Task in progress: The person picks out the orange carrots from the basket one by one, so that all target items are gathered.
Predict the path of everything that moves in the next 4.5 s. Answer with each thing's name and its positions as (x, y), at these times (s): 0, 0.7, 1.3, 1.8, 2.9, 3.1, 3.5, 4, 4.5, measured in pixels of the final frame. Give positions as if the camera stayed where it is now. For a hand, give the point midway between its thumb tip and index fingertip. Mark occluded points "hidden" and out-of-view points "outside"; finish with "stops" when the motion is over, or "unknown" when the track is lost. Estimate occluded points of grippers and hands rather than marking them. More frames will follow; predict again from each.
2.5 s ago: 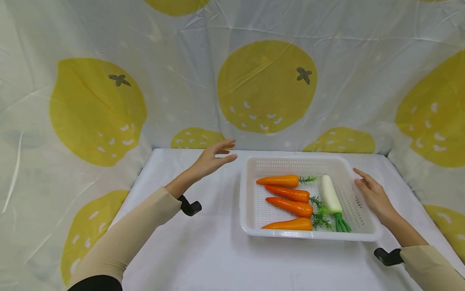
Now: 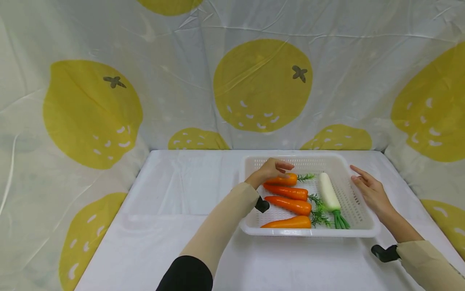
orange carrot: (283, 180) (284, 182) (287, 178) (289, 172) (237, 156) (225, 157) (208, 162) (198, 168) (197, 174)
left hand: (287, 173) (285, 182) (289, 178) (293, 171) (242, 155) (229, 156) (211, 162) (202, 168) (201, 173)

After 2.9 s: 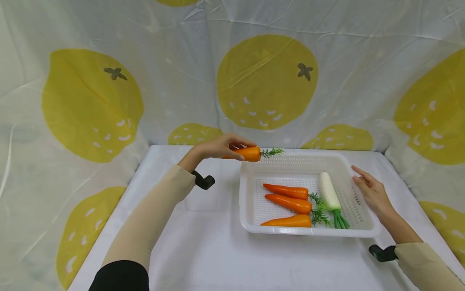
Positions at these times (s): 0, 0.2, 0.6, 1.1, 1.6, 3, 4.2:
orange carrot: (244, 154) (231, 155) (213, 160) (202, 165) (201, 171) (203, 174) (203, 174)
left hand: (245, 153) (232, 154) (213, 159) (203, 164) (202, 170) (205, 164) (264, 158)

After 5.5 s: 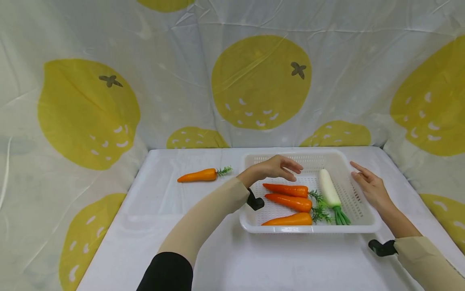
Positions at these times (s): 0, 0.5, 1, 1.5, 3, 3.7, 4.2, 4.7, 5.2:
orange carrot: (291, 190) (291, 190) (291, 190) (291, 191) (282, 167) (245, 162) (218, 166) (199, 173) (193, 181)
left hand: (295, 176) (293, 183) (292, 188) (290, 191) (279, 165) (243, 160) (217, 166) (198, 171) (193, 180)

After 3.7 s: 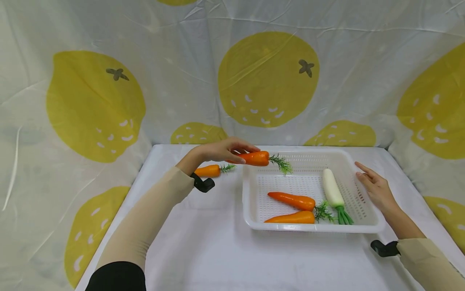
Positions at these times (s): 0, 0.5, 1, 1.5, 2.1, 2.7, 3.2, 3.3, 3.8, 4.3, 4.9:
orange carrot: (252, 158) (226, 162) (206, 168) (200, 177) (201, 183) (203, 187) (203, 187) (203, 188) (208, 189) stops
left hand: (248, 158) (222, 162) (203, 167) (197, 176) (198, 181) (201, 185) (201, 185) (200, 184) (205, 173) (233, 164) (269, 163)

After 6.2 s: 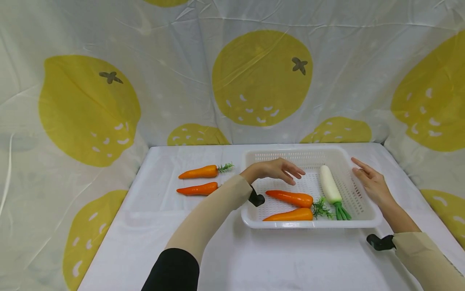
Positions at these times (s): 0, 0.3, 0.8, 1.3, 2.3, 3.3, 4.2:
orange carrot: (294, 199) (294, 199) (294, 199) (294, 199) (296, 190) (292, 176) (259, 166)
orange carrot: (294, 216) (294, 216) (294, 216) (294, 216) (295, 213) (289, 203) (289, 203)
left hand: (295, 181) (298, 187) (296, 196) (294, 200) (294, 189) (291, 175) (257, 165)

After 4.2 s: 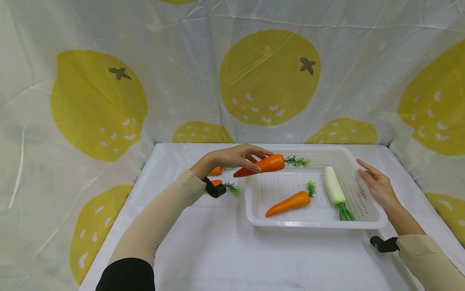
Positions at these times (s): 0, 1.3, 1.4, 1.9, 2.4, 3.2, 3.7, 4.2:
orange carrot: (265, 165) (212, 187) (209, 189) (201, 194) (201, 202) (204, 206) stops
left hand: (263, 164) (209, 186) (206, 188) (197, 193) (199, 200) (201, 205) (200, 202) (212, 182)

